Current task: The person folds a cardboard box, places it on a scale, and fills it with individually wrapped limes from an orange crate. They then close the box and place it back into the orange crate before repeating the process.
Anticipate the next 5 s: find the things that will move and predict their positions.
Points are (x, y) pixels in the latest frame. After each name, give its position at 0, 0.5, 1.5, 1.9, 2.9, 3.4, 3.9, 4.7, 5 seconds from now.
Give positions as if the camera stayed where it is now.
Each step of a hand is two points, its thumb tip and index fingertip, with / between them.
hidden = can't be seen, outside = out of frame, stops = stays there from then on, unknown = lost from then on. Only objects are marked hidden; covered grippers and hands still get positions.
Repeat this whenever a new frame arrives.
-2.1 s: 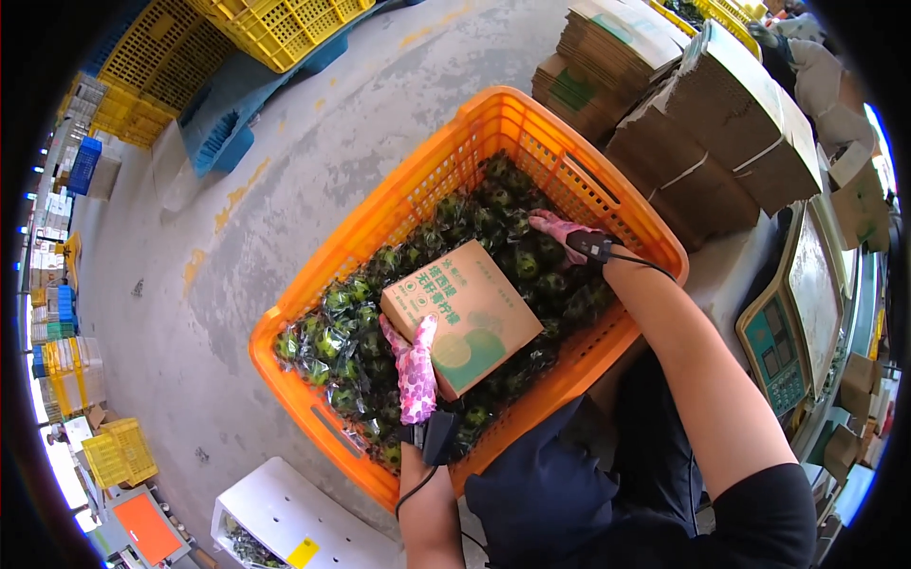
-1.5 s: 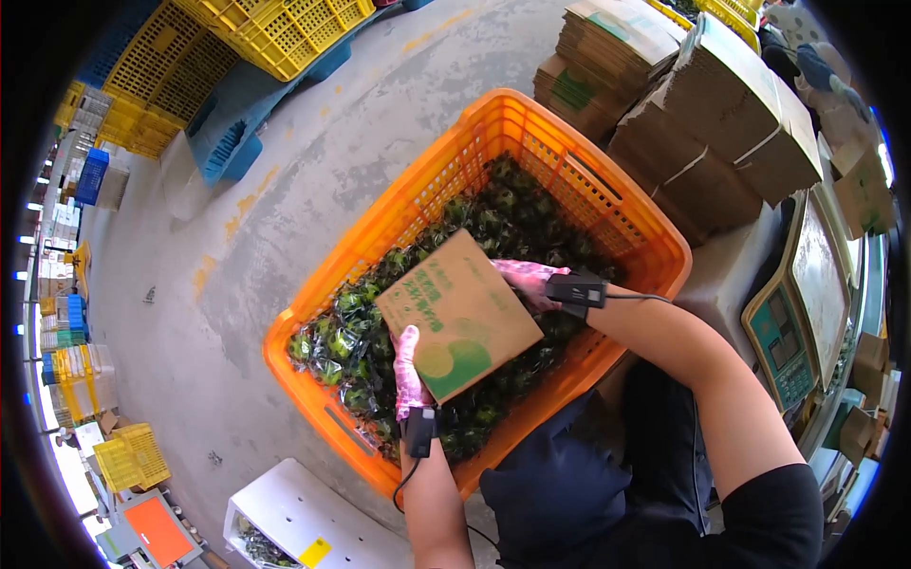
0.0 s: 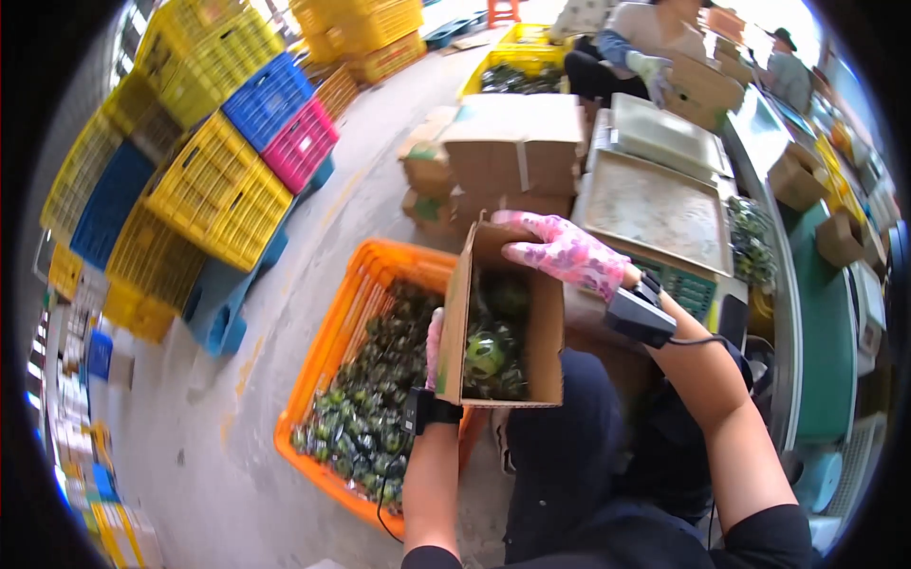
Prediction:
printed brown cardboard box: (501, 316) (671, 194) (684, 199) (684, 199) (700, 217) (696, 194) (695, 198) (696, 172) (694, 189)
plastic-wrapped green lime: hidden hidden hidden (680, 169) (781, 173) (733, 201) (712, 232) hidden hidden
left hand: (428, 318)/(457, 309) (597, 186)/(606, 188) (509, 207)/(490, 201) (510, 203)/(495, 196) (675, 259)/(663, 239) (658, 208)/(638, 172) (659, 171)/(663, 162) (653, 165)/(658, 148) (659, 157)/(657, 156)
right hand: (512, 251)/(504, 220) (730, 193)/(729, 167) (691, 181)/(697, 163) (687, 188)/(679, 160) (774, 154)/(762, 157) (723, 201)/(713, 194) (718, 240)/(701, 219) (703, 202)/(692, 189) (689, 155)/(677, 146)

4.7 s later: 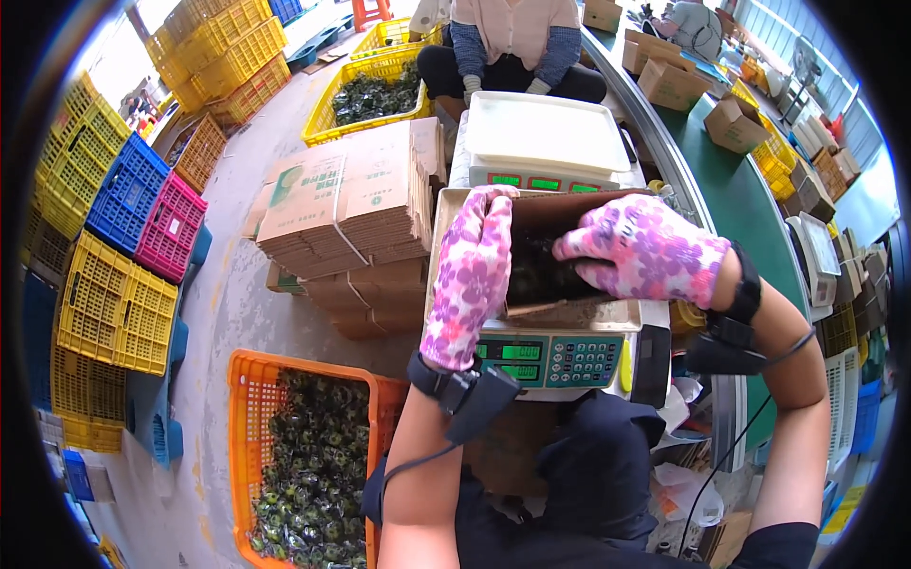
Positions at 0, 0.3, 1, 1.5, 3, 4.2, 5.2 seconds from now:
printed brown cardboard box: (558, 256) (578, 243) (396, 441) stops
left hand: (500, 224)/(507, 194) (519, 187)/(518, 183) (291, 515)/(287, 505) (349, 503)/(343, 504) outside (357, 553)/(352, 555) (274, 560)/(280, 557)
right hand: (583, 270)/(563, 252) (561, 186)/(543, 172) (361, 454)/(341, 410) (366, 475)/(351, 465) (372, 498)/(358, 487) (374, 505)/(362, 494) (377, 504)/(365, 492)

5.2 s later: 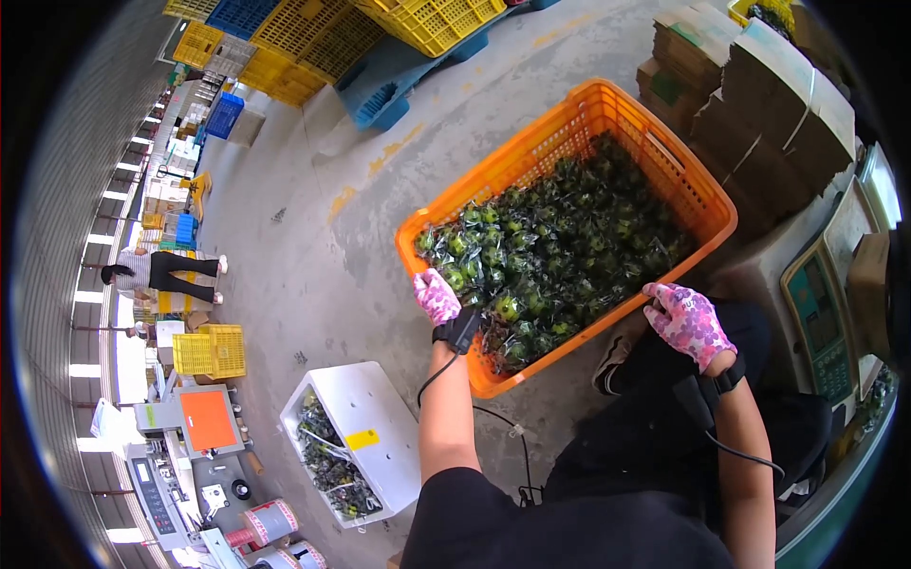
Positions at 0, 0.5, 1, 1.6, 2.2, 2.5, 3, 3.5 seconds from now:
left hand: (425, 267)/(432, 270) (462, 274)/(443, 269) (417, 244)/(409, 238) (480, 174)/(477, 170) (776, 198)/(790, 213) unknown
right hand: (650, 311)/(647, 292) (642, 310)/(640, 292) (870, 289)/(875, 277) unknown

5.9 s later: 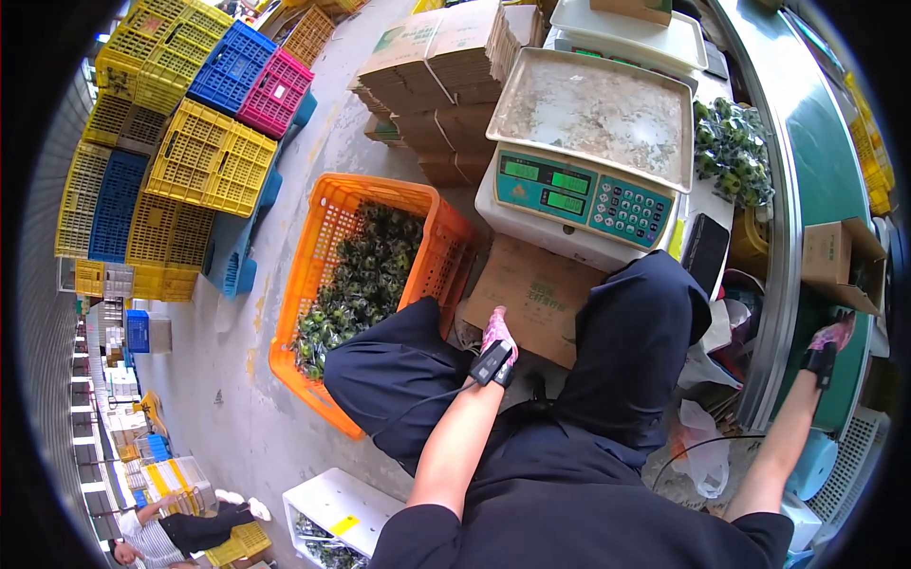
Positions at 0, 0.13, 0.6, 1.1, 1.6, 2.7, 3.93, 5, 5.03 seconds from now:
printed brown cardboard box: (530, 299) (528, 299) (466, 313) (480, 332) (471, 331) (463, 332) (299, 445) (337, 369) (337, 373)
left hand: (493, 309)/(494, 319) (490, 308)/(492, 316) (502, 315)/(482, 299) (502, 322)/(482, 305) (504, 316)/(482, 296) (539, 322)/(501, 290) (296, 480)/(295, 465) (322, 378)/(315, 392) (320, 380)/(315, 395)
right hand: (841, 309)/(844, 308) (821, 300)/(826, 287) (510, 342)/(511, 331) (499, 315)/(497, 294) (490, 304)/(479, 282) (500, 268)/(490, 249) (400, 415)/(393, 411) (377, 301)/(373, 281) (380, 310)/(376, 292)

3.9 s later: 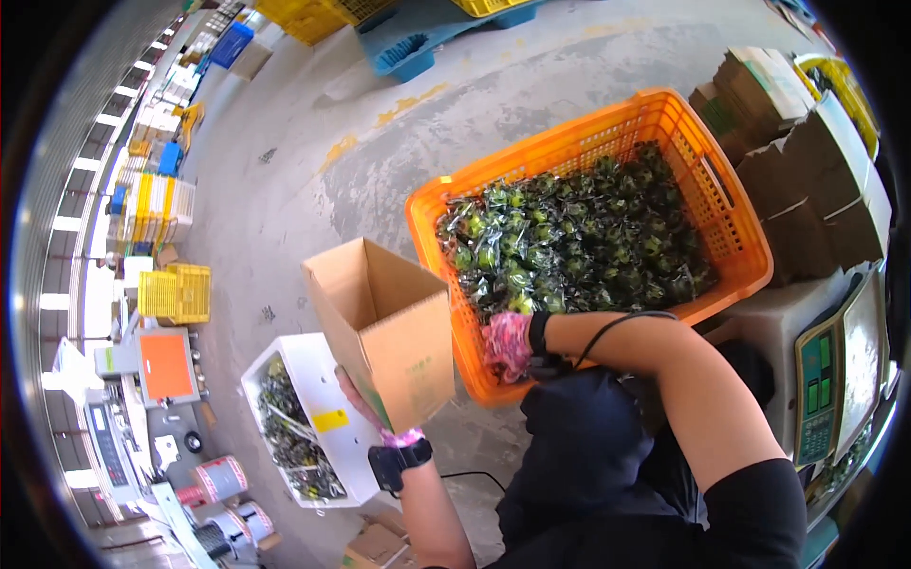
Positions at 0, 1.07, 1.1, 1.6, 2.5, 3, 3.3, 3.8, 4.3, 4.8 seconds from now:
printed brown cardboard box: (382, 330) (524, 306) (516, 309) (516, 306) (522, 266) (464, 275) (512, 286) (497, 263) (559, 266) (816, 335)
handful of wrapped limes: hidden hidden hidden hidden hidden hidden hidden (499, 197) (554, 277) hidden
left hand: (343, 371)/(355, 349) (498, 285)/(452, 276) (491, 285)/(448, 279) (486, 282)/(459, 275) (464, 274)/(486, 259) (485, 252)/(504, 227) (474, 274)/(495, 248) (463, 265)/(495, 236) (494, 259)/(536, 240) (742, 262)/(779, 291)
right hand: (515, 373)/(504, 357) (595, 243)/(599, 216) (589, 255)/(591, 228) (600, 253)/(607, 243) (560, 229)/(550, 218) (543, 315)/(548, 263) (560, 287)/(556, 261) (552, 267)/(517, 211) (559, 311)/(551, 264) (870, 357)/(866, 341)

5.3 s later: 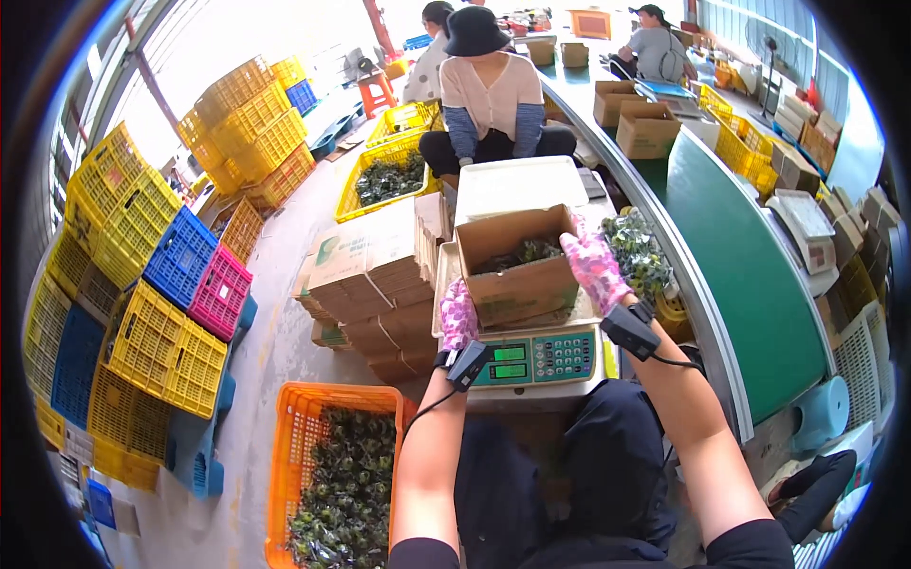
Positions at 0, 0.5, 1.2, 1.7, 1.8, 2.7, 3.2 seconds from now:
plastic-wrapped green lime: hidden hidden hidden (480, 264) (419, 333) hidden hidden
left hand: (460, 281)/(469, 277) (385, 295)/(386, 289) (454, 278)/(448, 267) (342, 434)/(341, 425) (320, 474)/(323, 467) (378, 544)/(367, 550) (374, 531)/(362, 535)
right hand: (567, 232)/(575, 207) (666, 220)/(664, 202) (552, 246)/(556, 237) (496, 240)/(497, 238) (437, 300)/(438, 298) (421, 456)/(417, 459) (426, 459)/(419, 461)

